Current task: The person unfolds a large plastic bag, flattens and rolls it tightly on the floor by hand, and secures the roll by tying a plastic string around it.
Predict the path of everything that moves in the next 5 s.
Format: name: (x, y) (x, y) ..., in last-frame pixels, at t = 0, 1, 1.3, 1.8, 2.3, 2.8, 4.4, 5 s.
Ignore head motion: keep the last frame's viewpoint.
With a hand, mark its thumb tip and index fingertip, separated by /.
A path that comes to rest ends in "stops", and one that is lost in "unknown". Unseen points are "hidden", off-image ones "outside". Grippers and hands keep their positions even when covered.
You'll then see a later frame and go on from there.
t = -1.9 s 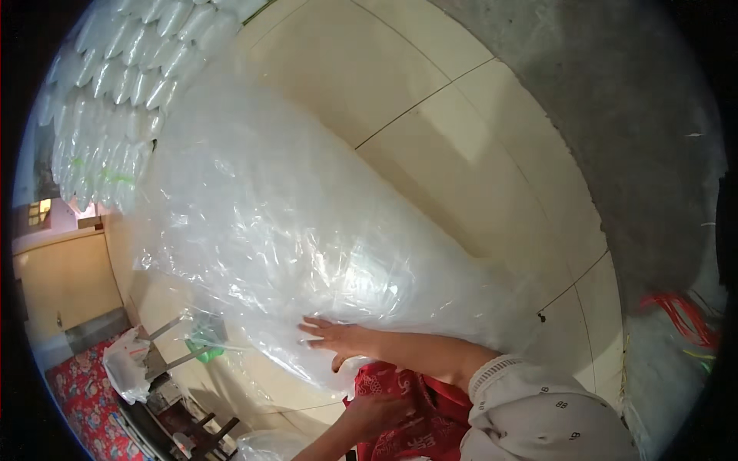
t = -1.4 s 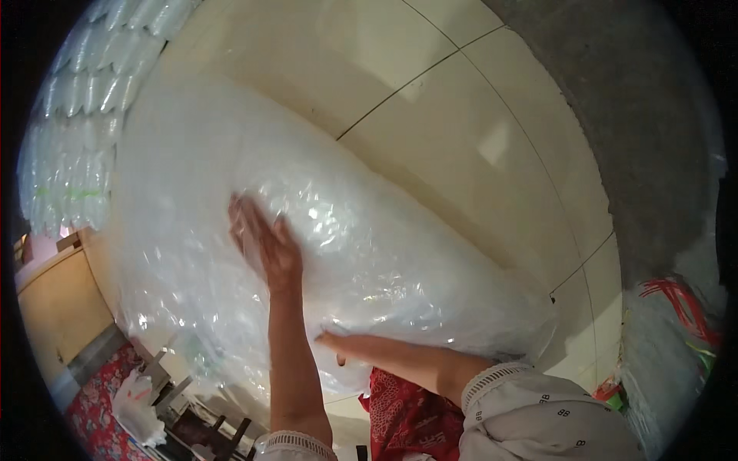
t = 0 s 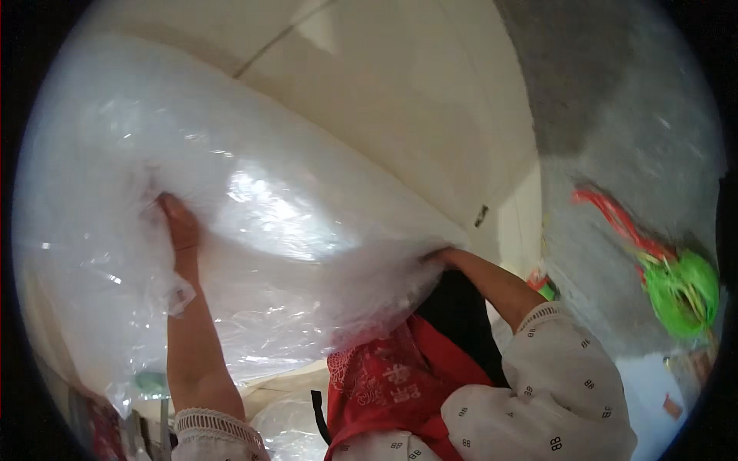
large translucent plastic bag: (219, 213) (135, 181) (153, 223) (207, 186) (188, 233) (177, 246) (224, 70) (226, 94)
left hand: (165, 196)/(159, 186) (192, 192)/(179, 180) (196, 183)/(182, 170) (221, 357)/(198, 375) (249, 311)/(251, 309) (307, 329)/(295, 330) (378, 215)/(374, 206) (381, 173)/(375, 167)
right hand: (416, 252)/(420, 235) (99, 166)/(95, 107) (103, 128)/(88, 101) (86, 82)/(87, 56) (268, 249)/(230, 229) (277, 242)/(241, 223) (370, 191)/(342, 184) (121, 60)/(84, 41)

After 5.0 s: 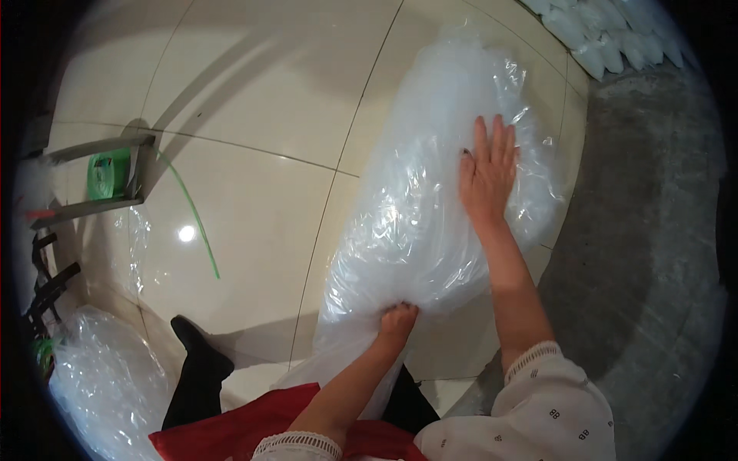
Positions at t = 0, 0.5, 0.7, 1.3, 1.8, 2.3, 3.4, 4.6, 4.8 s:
large translucent plastic bag: (432, 213) (422, 197) (419, 208) (418, 258) (405, 305) (410, 296) (405, 294) (356, 344) (353, 338)
left hand: (407, 313)/(408, 308) (412, 314)/(414, 311) (413, 311)/(418, 308) (411, 337)/(415, 322) (330, 408)/(327, 380) (395, 389)/(402, 377) (399, 389)/(399, 376) (428, 351)/(446, 346) (431, 341)/(447, 333)
right hand: (466, 157)/(483, 122) (437, 130)/(449, 104) (440, 125)/(450, 101) (398, 290)/(402, 290) (393, 296)/(403, 282) (393, 314)/(415, 299) (440, 320)/(445, 308) (464, 336)/(457, 334) (462, 337)/(456, 335)

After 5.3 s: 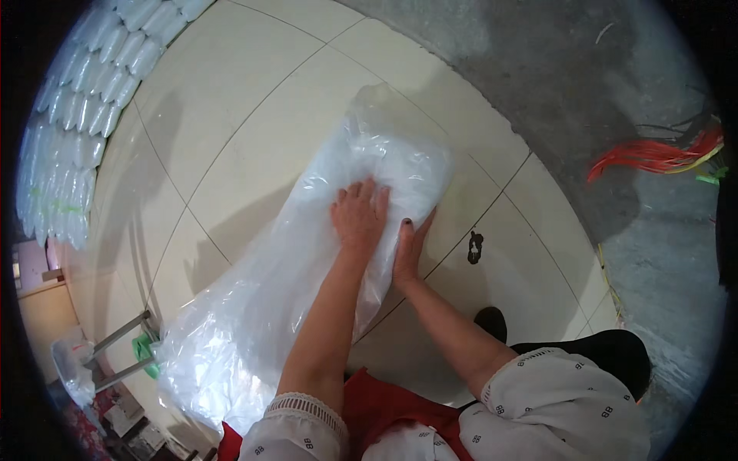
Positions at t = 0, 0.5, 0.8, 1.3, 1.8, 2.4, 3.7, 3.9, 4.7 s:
large translucent plastic bag: (300, 271) (311, 273) (306, 278) (327, 298) (318, 300) (301, 281) (269, 323) (269, 323) (268, 304)
left hand: (379, 192)/(369, 179) (395, 202)/(392, 204) (349, 210)/(349, 204) (380, 276)/(375, 277) (391, 285)/(362, 260) (347, 234)/(329, 231) (324, 395)/(334, 388) (314, 409)/(314, 401) (241, 266)/(243, 274)
right hand: (403, 220)/(431, 202) (391, 201)/(396, 194) (399, 171)/(417, 175) (387, 192)/(400, 190) (392, 186)/(405, 182) (400, 183)/(400, 176) (342, 217)/(343, 216) (322, 333)/(299, 324) (298, 316)/(269, 261)

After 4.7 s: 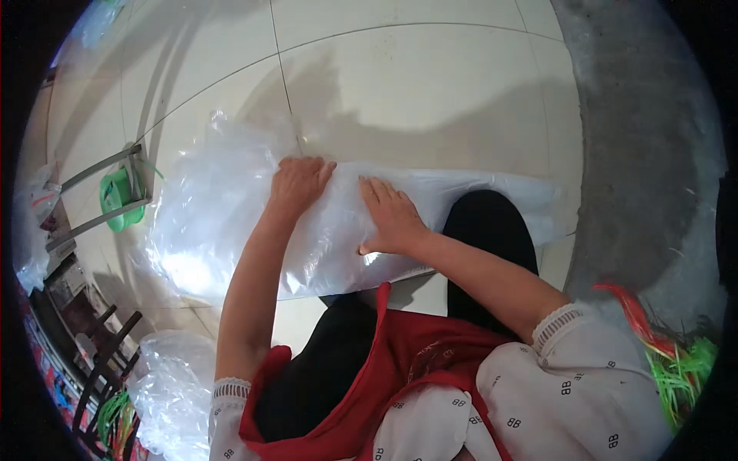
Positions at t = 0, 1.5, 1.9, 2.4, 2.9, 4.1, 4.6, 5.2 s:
large translucent plastic bag: (334, 219) (330, 264) (329, 265) (337, 267) (327, 259) (310, 277) (310, 294) (345, 281)
left hand: (330, 166)/(320, 172) (354, 303)/(343, 288) (357, 295)/(340, 268) (363, 285)/(353, 285) (362, 264)/(360, 262) (265, 273)/(266, 281) (275, 334)/(265, 325) (288, 320)/(282, 320)
right hand: (364, 249)/(367, 180) (398, 288)/(378, 262) (398, 279)/(391, 264) (432, 266)/(426, 244) (430, 236)/(440, 224) (316, 322)/(283, 283) (324, 322)/(307, 318) (401, 249)/(391, 244)

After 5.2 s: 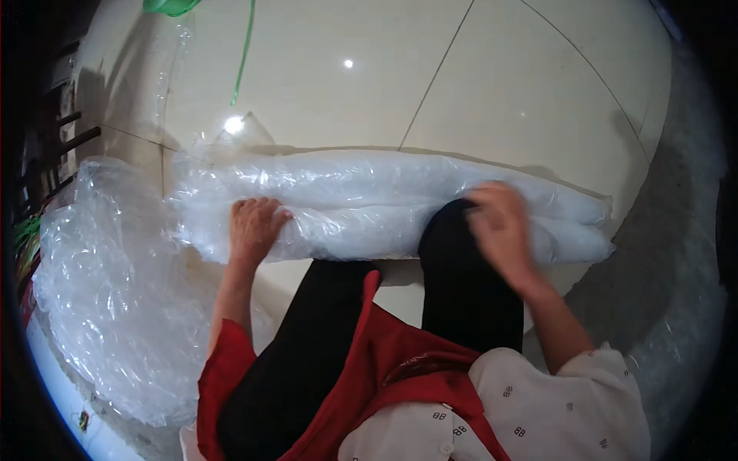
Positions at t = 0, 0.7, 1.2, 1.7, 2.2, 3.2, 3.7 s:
large translucent plastic bag: (381, 207) (380, 202) (420, 204) (381, 187) (416, 190) (424, 196) (400, 207)
left hand: (289, 212)/(280, 208) (301, 201)/(293, 206) (297, 191)/(285, 190) (240, 165)/(233, 171) (245, 153)/(242, 156) (407, 133)/(390, 150) (431, 192)/(421, 184)
right hand: (487, 216)/(484, 205) (570, 227)/(576, 227) (570, 235)/(574, 234) (578, 226)/(588, 229) (585, 218)/(590, 221) (394, 212)/(382, 219) (403, 189)/(399, 195)

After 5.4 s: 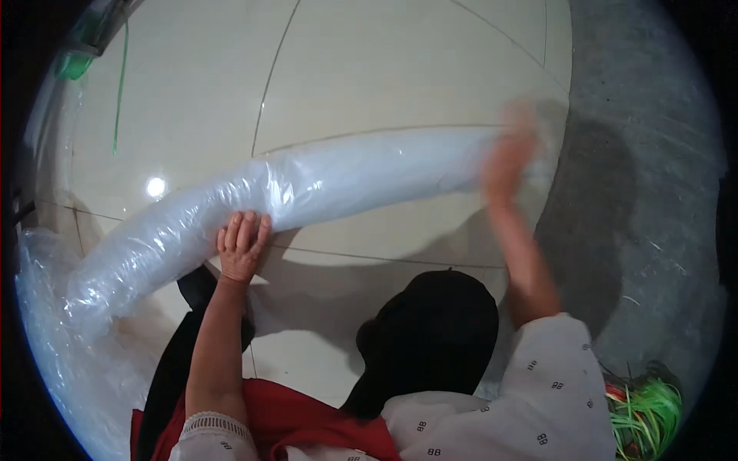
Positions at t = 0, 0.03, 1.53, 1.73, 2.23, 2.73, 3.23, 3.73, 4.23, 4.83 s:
large translucent plastic bag: (294, 184) (292, 188) (126, 181) (138, 167) (165, 143) (178, 158) (179, 170) (202, 167) (205, 175) (248, 153)
left hand: (253, 236)/(263, 224) (254, 237)/(265, 227) (124, 203)/(93, 202) (135, 171)/(114, 152) (97, 153)/(112, 163) (90, 148)/(112, 173) (88, 153)/(111, 169) (90, 155)/(116, 171) (73, 156)/(93, 152) (44, 215)/(60, 187)
right hand: (451, 185)/(459, 155) (454, 182)/(464, 153) (143, 209)/(107, 180) (141, 210)/(110, 181) (151, 199)/(125, 173) (139, 220)/(124, 173) (214, 172)/(219, 172) (232, 165)/(241, 168) (236, 160)/(243, 163) (255, 122)/(251, 122)

